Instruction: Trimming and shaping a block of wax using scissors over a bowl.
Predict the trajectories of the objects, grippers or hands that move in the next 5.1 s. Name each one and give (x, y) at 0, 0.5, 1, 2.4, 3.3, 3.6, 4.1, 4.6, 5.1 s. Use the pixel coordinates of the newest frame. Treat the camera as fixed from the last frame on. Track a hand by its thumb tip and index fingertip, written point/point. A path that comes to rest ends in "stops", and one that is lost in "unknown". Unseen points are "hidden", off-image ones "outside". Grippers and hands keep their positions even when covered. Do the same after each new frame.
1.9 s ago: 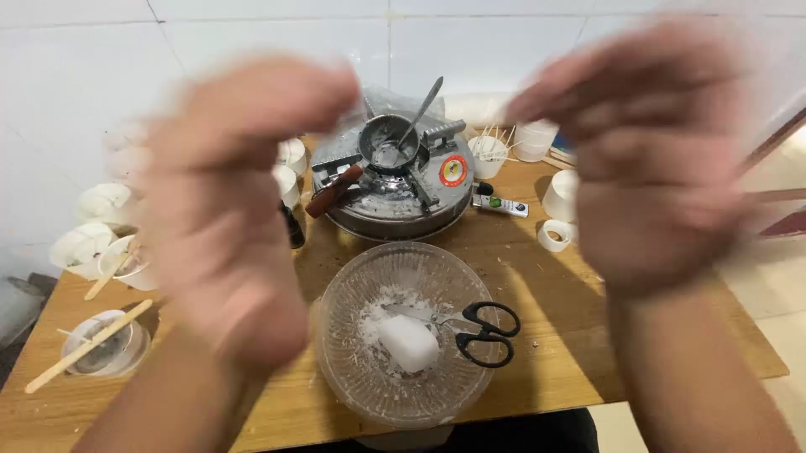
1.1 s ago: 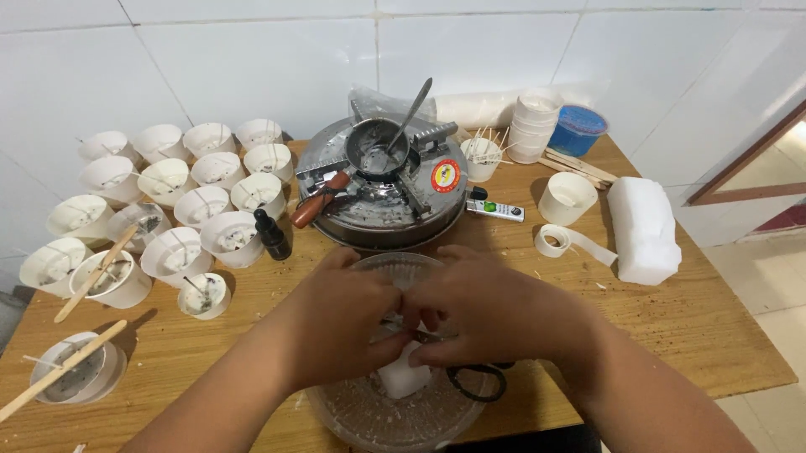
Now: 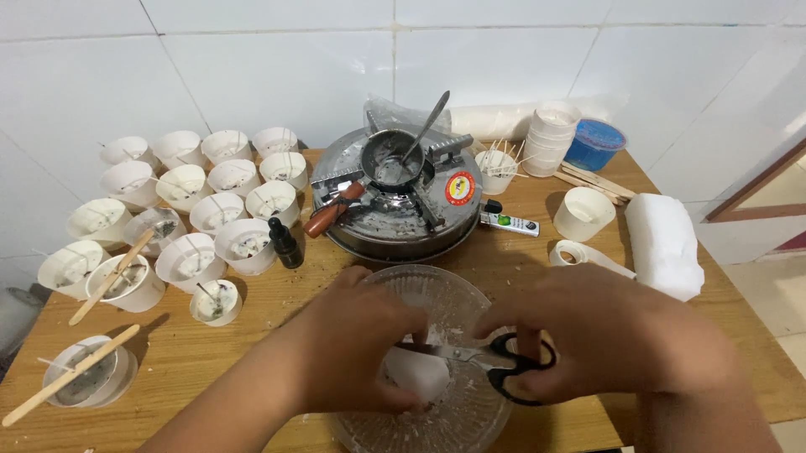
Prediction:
small white wax block: (416, 374) (416, 376) (414, 373) (360, 235) (286, 229) (286, 228) (276, 227) hidden hidden
black-handled scissors: (479, 359) (512, 317) (486, 304) (468, 251) (426, 280) (421, 272) (416, 274) (410, 283) (410, 283)
left hand: (418, 403)/(416, 355) (410, 422)/(423, 347) (414, 404)/(420, 353) (377, 266)/(378, 206) (377, 306)/(369, 220) (379, 310)/(368, 224) (373, 307)/(363, 223) (363, 317)/(358, 225) (360, 313)/(353, 228)
right hand: (518, 385)/(476, 347) (565, 326)/(507, 309) (527, 341)/(484, 317) (445, 276)/(447, 262) (427, 318)/(426, 258) (429, 297)/(423, 255) (423, 305)/(413, 253) (423, 318)/(412, 266) (421, 316)/(404, 261)

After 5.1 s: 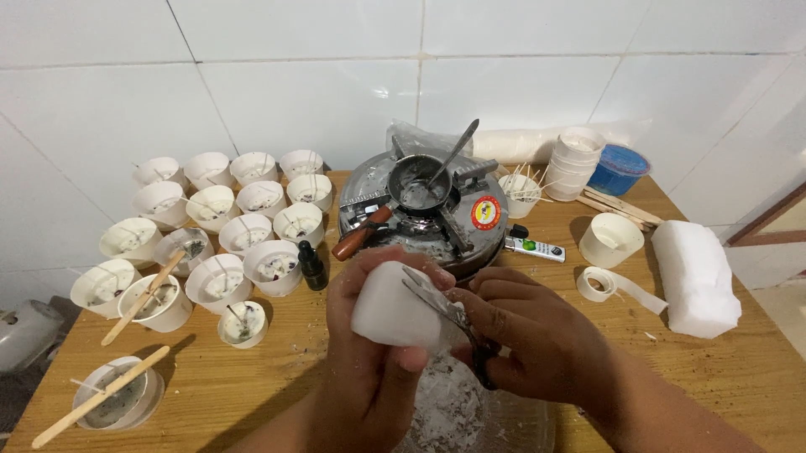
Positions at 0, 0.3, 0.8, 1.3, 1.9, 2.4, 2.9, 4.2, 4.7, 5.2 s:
right hand: (454, 345)/(439, 289) (451, 354)/(439, 299) (446, 356)/(437, 295) (447, 356)/(439, 297) (452, 347)/(432, 294) (446, 372)/(435, 303) (443, 384)/(430, 306) (450, 347)/(434, 293) (446, 367)/(430, 307) (452, 357)/(433, 303)

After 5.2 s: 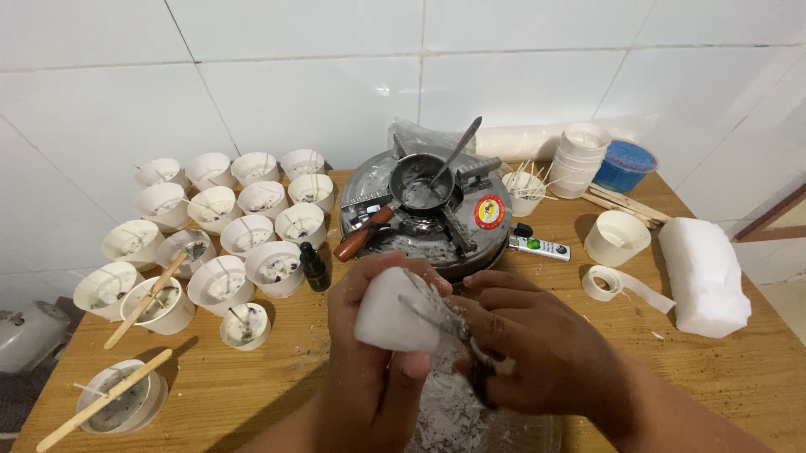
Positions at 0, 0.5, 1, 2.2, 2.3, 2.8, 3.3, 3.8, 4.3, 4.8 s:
left hand: (417, 357)/(397, 261) (416, 360)/(397, 263) (415, 354)/(398, 258) (415, 346)/(400, 256) (414, 353)/(389, 257) (412, 349)/(397, 253) (409, 344)/(390, 252) (415, 350)/(397, 255) (414, 349)/(397, 256) (433, 366)/(398, 256)
right hand: (455, 358)/(435, 303) (455, 347)/(440, 292) (452, 371)/(438, 307) (448, 355)/(487, 350) (452, 353)/(434, 298) (444, 370)/(431, 303) (446, 359)/(442, 316) (444, 374)/(428, 305) (445, 366)/(431, 304) (454, 343)/(440, 283)

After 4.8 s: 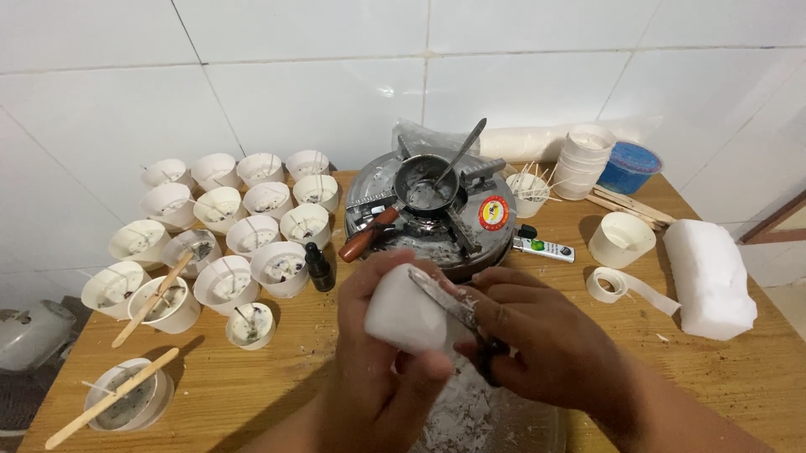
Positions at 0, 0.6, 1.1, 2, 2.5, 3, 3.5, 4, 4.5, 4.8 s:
small white wax block: (405, 311) (403, 298) (416, 287) (390, 316) (391, 317) (393, 326) (398, 331) (398, 328) (404, 340) (409, 343)
black-handled scissors: (466, 315) (461, 344) (494, 325) (458, 327) (455, 325) (459, 331) (457, 336) (458, 340) (462, 345) (467, 346)
left hand: (438, 367)/(403, 257) (392, 301)/(410, 262) (426, 313)/(422, 223) (314, 316)/(403, 291) (359, 386)/(403, 284) (389, 409)/(406, 290) (417, 397)/(406, 291) (412, 398)/(404, 288) (425, 406)/(410, 303) (438, 402)/(410, 301)
right hand: (459, 344)/(445, 284) (477, 332)/(447, 307) (483, 369)/(477, 295) (457, 357)/(448, 283) (457, 353)/(443, 296) (459, 349)/(444, 294) (457, 353)/(443, 299) (452, 363)/(442, 299) (461, 349)/(445, 296) (463, 353)/(446, 301)

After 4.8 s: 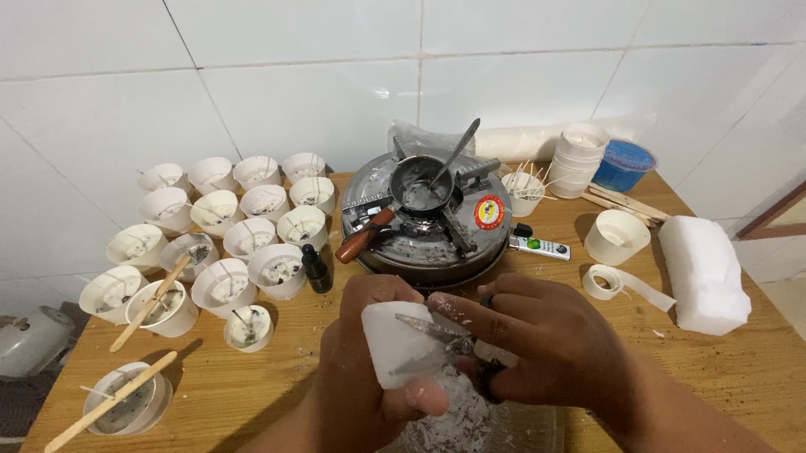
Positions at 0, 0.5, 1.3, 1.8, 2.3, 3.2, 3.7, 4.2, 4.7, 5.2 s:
small white wax block: (403, 342) (417, 349) (412, 354) (386, 308) (388, 308) (401, 319) (403, 321) (416, 330) (416, 327) (412, 320)
black-handled scissors: (461, 345) (463, 349) (467, 331) (465, 332) (464, 325) (462, 331) (462, 329) (466, 342) (465, 340) (466, 330)
left hand: (430, 400)/(404, 301) (459, 404)/(417, 310) (440, 394)/(414, 314) (339, 302)/(422, 266) (363, 314)/(406, 264) (400, 336)/(414, 282) (403, 341)/(419, 287) (419, 353)/(433, 297) (419, 348)/(427, 289) (417, 336)/(421, 285)
right hand: (457, 352)/(439, 300) (462, 361)/(441, 311) (460, 340)/(443, 318) (456, 369)/(446, 300) (446, 351)/(440, 289) (457, 347)/(435, 306) (465, 340)/(444, 310) (452, 358)/(433, 316) (458, 352)/(444, 329) (462, 337)/(454, 330)

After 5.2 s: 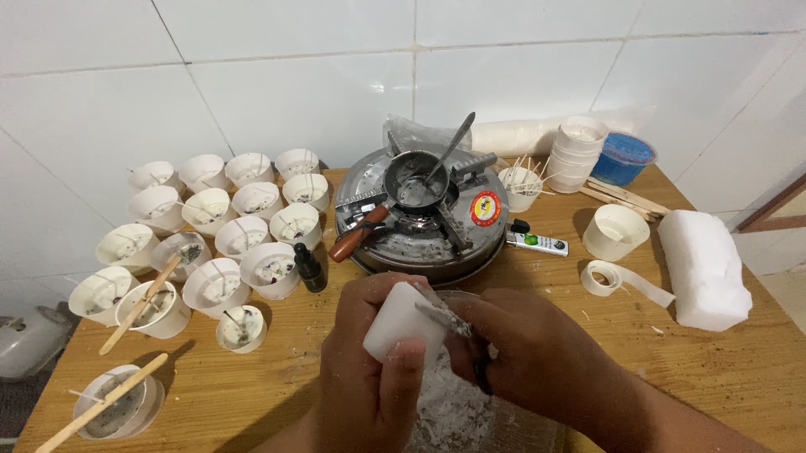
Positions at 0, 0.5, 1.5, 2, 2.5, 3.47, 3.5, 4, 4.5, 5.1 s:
small white wax block: (405, 323) (411, 331) (421, 331) (424, 331) (426, 334) (393, 324) (393, 324) (392, 325) (394, 325) (407, 325)
left hand: (410, 341)/(416, 286) (416, 354)/(424, 293) (432, 349)/(429, 297) (437, 348)/(435, 294) (443, 352)/(439, 303) (393, 326)/(416, 300) (393, 326)/(416, 301) (386, 340)/(415, 296) (388, 333)/(415, 300) (407, 333)/(424, 301)
right hand: (459, 337)/(451, 330) (453, 353)/(435, 312) (465, 350)/(457, 334) (457, 362)/(448, 333) (443, 355)/(454, 332) (444, 357)/(428, 311) (442, 360)/(427, 314) (439, 369)/(444, 343) (443, 356)/(441, 333) (448, 368)/(447, 340)

